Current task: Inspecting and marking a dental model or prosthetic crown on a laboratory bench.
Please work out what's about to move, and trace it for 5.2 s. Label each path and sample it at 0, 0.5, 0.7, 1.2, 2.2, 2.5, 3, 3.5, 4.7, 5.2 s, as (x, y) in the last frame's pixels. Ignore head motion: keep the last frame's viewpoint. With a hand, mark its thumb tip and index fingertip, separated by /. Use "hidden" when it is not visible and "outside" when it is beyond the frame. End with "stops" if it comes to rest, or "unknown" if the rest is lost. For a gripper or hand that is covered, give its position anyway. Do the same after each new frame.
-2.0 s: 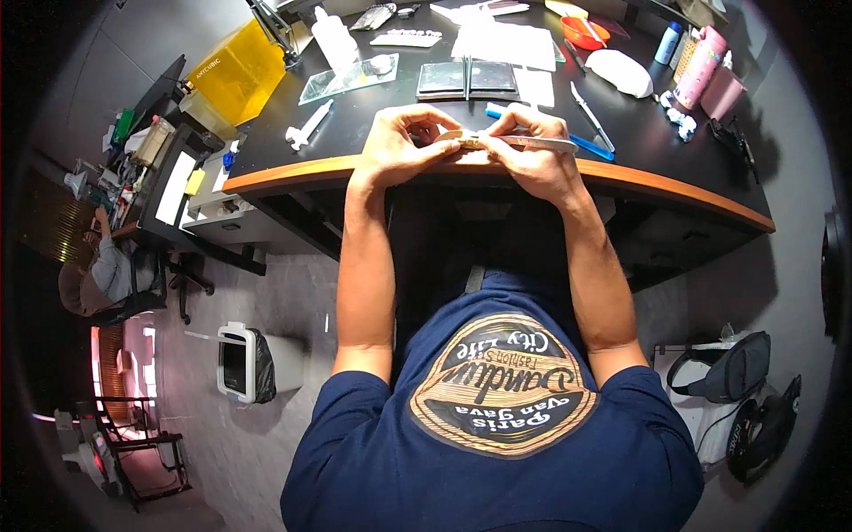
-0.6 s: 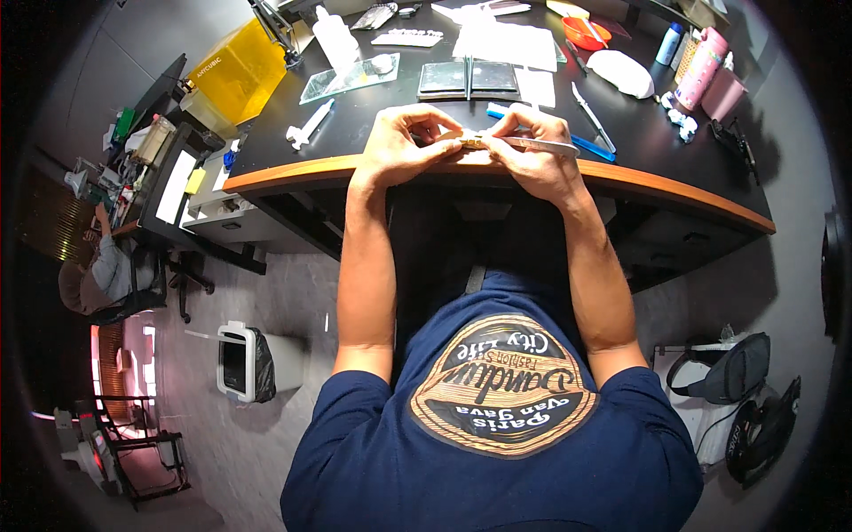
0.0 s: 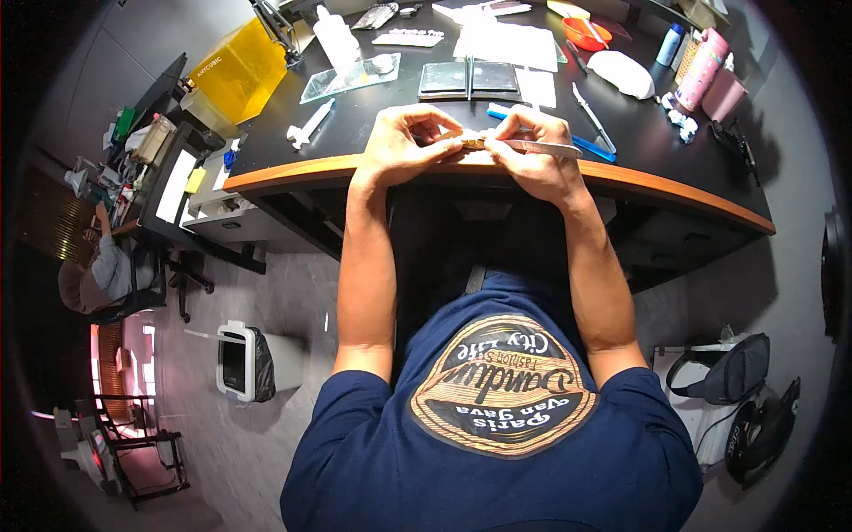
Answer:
flat steel scalpel: (534, 146) (530, 145) (528, 146) (529, 151) (527, 155) (524, 160) stops
left hand: (462, 141)/(458, 127) (461, 134)/(455, 128) (462, 133)/(455, 128) (461, 135)/(456, 128) (462, 159)/(455, 129) (461, 154)/(457, 129) (465, 150)/(457, 132) (459, 136)/(455, 129) (464, 151)/(450, 136) (466, 149)/(452, 136)

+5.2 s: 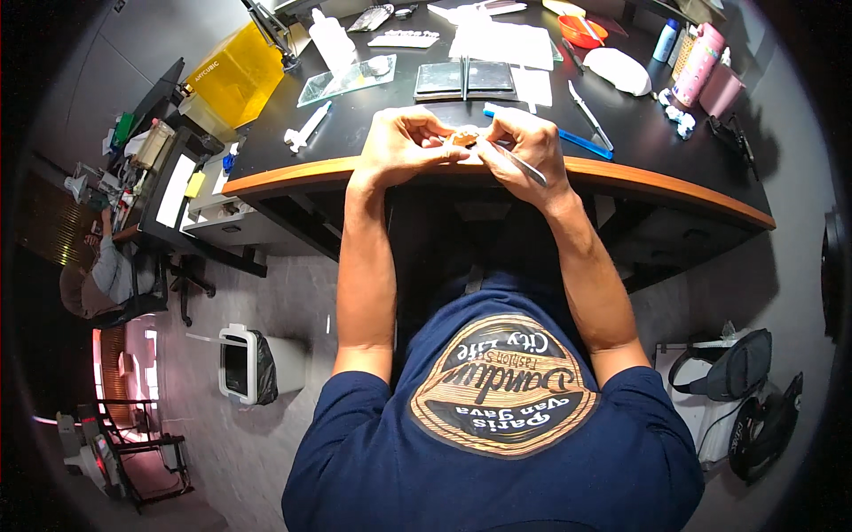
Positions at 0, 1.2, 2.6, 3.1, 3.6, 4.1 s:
flat steel scalpel: (515, 161) (516, 158) (601, 126) (644, 99) (649, 100) (648, 90)
left hand: (462, 149)/(448, 137) (462, 139)/(454, 136) (459, 138)/(458, 128) stops
right hand: (479, 135)/(496, 135) (481, 135)/(498, 139) (583, 99)/(575, 89) (663, 64)/(623, 44) (674, 68)/(627, 41) (641, 65)/(625, 75)

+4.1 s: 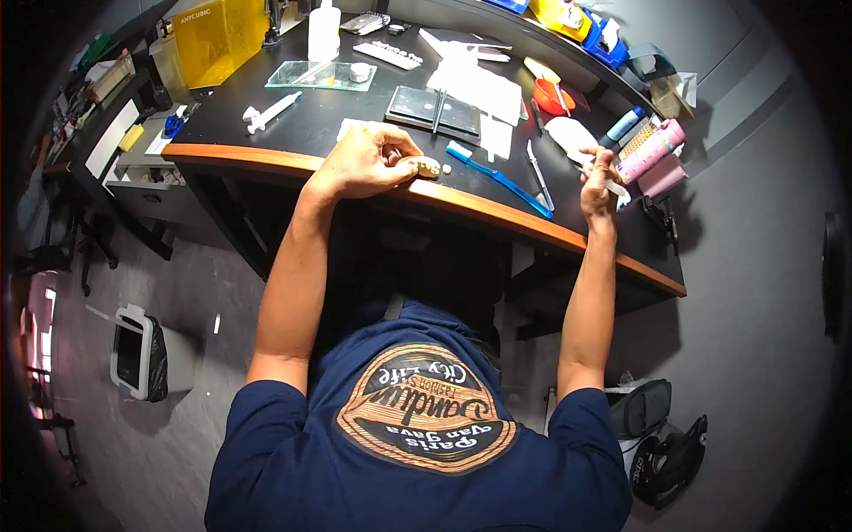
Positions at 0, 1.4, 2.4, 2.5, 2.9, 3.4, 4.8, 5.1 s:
cream dental model: (425, 168) (295, 272) (288, 279) (281, 278) (299, 282) stops
flat steel scalpel: (599, 165) hidden (567, 198) stops
blue toothbrush: (501, 177) (498, 160) (323, 272) (324, 275) (328, 280) (340, 276) (350, 267) (350, 267)
left hand: (415, 162)/(416, 154) (293, 279)/(289, 272) (288, 288)/(287, 272) (282, 285)/(280, 272) (298, 291)/(296, 278) stops
right hand: (602, 142)/(581, 147) (517, 174)/(520, 172) (323, 272)/(326, 268) (326, 272)/(329, 269) (332, 278)/(332, 273) (344, 273)/(343, 270) (354, 266)/(353, 263) (353, 267)/(353, 263)

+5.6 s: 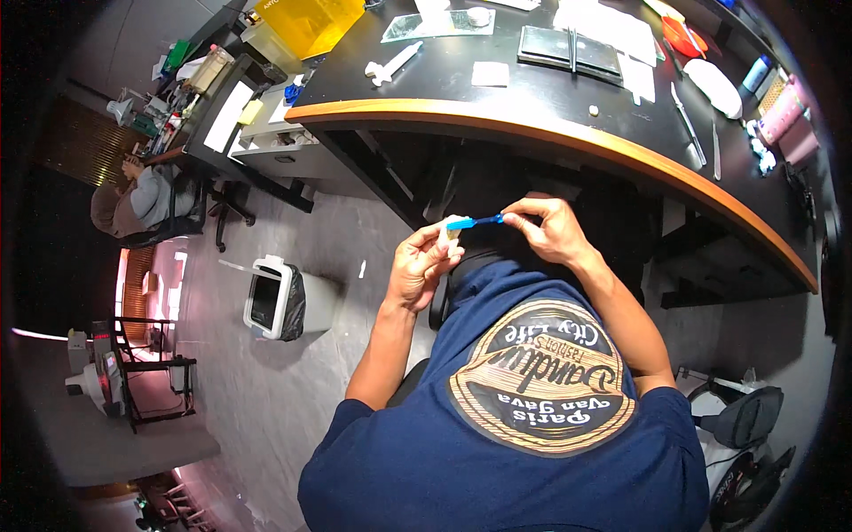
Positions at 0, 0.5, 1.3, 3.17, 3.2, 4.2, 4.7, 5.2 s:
cream dental model: (449, 234) (456, 235) (444, 232) (455, 237) (455, 237) (453, 234) (492, 237) (574, 209)
blue toothbrush: (506, 217) (497, 224) (508, 216) (507, 227) (509, 223) (648, 124) (654, 128) (654, 128)
left hand: (445, 238)/(449, 218) (455, 246)/(454, 220) (455, 248)/(435, 227) (445, 244)/(453, 219) (446, 246)/(454, 221) (457, 242)/(455, 218) (487, 250)/(482, 228) (530, 297)/(544, 261)
right hand: (506, 215)/(505, 212) (499, 224)/(497, 220) (507, 211)/(505, 212) (513, 219)/(514, 216) (511, 221)/(513, 217) (668, 137)/(667, 119) (530, 231)/(518, 204) (587, 196)/(571, 195)

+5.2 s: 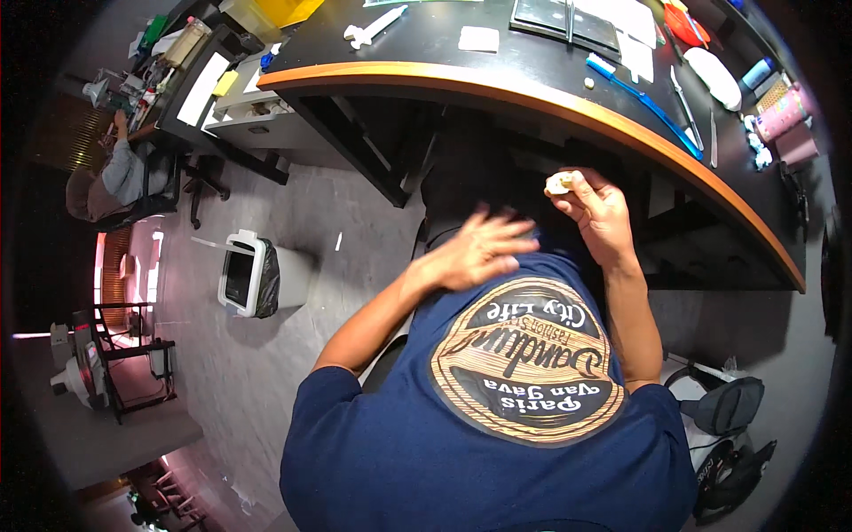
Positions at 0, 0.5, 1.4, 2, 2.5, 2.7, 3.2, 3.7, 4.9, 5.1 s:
cream dental model: (560, 184) (571, 180) (576, 189) (625, 95) (634, 100) stops
left hand: (511, 273)/(526, 236) (500, 199)/(502, 172) (390, 118)/(382, 130) (451, 103)/(534, 109) (597, 319)/(589, 316) (643, 309)/(625, 265) (632, 197)/(660, 235) (631, 233)/(657, 253) (639, 413)/(654, 355) (629, 408)/(648, 344)
right hand: (576, 171)/(559, 169) (589, 169)/(574, 168) (590, 174)/(572, 162) (639, 98)/(650, 101) (592, 250)/(519, 236) (659, 343)/(601, 235) (697, 258)/(631, 190) (657, 314)/(629, 216) (667, 271)/(633, 200) (641, 199)/(625, 172)

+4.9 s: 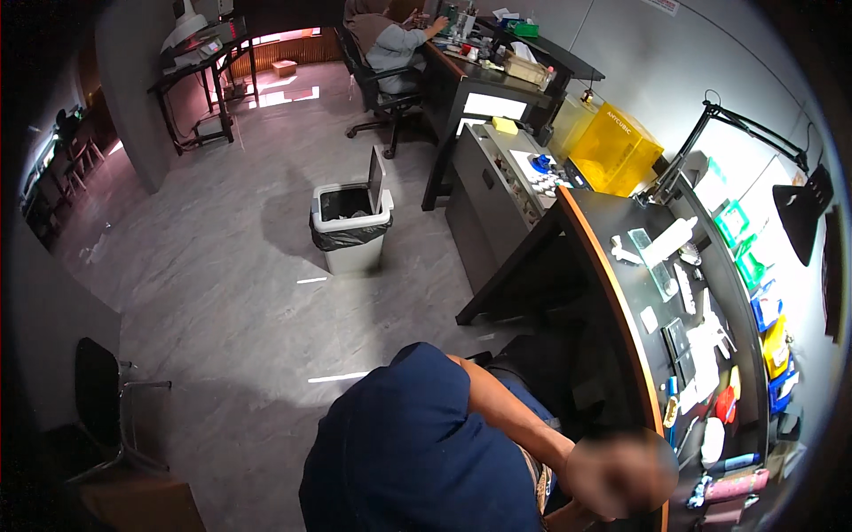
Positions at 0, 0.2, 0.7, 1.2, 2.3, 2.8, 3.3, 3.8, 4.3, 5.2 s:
left hand: (609, 516)/(609, 509) (611, 507)/(612, 500) (622, 406)/(587, 437) (612, 412)/(601, 400) (573, 377)/(553, 362) (544, 377)/(556, 351) (545, 378)/(559, 353) (574, 362)/(564, 361) (590, 206)/(605, 202) (594, 221)/(596, 215)
right hand: (637, 477)/(642, 443) (639, 449)/(636, 436) (603, 486)/(619, 441) outside (537, 503)/(530, 513) (535, 503)/(532, 511) (541, 498)/(541, 505) (539, 498)/(543, 504) (543, 496)/(550, 503) outside

